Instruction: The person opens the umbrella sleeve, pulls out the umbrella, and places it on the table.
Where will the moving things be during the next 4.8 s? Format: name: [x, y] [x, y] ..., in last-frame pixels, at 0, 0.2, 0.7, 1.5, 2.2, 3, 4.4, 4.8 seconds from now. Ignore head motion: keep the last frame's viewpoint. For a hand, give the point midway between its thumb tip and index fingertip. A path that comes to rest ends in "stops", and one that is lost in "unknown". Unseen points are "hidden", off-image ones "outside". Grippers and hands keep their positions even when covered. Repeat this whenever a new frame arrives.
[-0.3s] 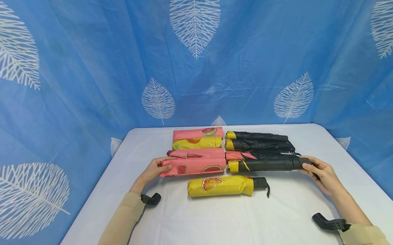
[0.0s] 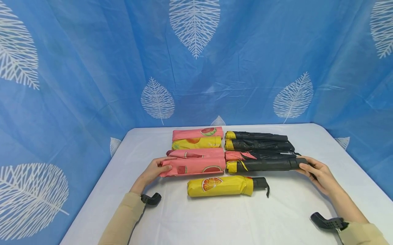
yellow orange-print umbrella sleeve: [220, 186] [220, 186] [220, 186] [220, 186] [220, 186] [221, 184] [222, 174] [220, 174]
black folded umbrella with yellow streaks: [228, 185] [228, 185] [228, 185] [228, 185] [228, 185] [230, 184] [242, 170] [248, 170]
left hand: [175, 163] [175, 163] [172, 160] [195, 175] [206, 189] [206, 184] [204, 174] [198, 174]
right hand: [301, 161] [300, 162] [297, 164] [296, 166] [302, 165] [295, 160] [277, 164] [283, 164]

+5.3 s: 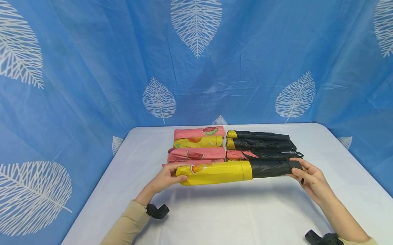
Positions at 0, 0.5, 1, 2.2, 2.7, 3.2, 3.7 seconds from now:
yellow orange-print umbrella sleeve: [214, 173] [210, 173] [205, 174] [196, 181] [197, 182] stops
black folded umbrella with yellow streaks: [259, 169] [266, 170] [272, 171] [273, 176] [271, 177] stops
left hand: [191, 173] [187, 171] [183, 170] [176, 176] [177, 179] [179, 181] [170, 166]
right hand: [294, 165] [302, 167] [308, 168] [311, 172] [304, 172] [304, 174] [316, 167]

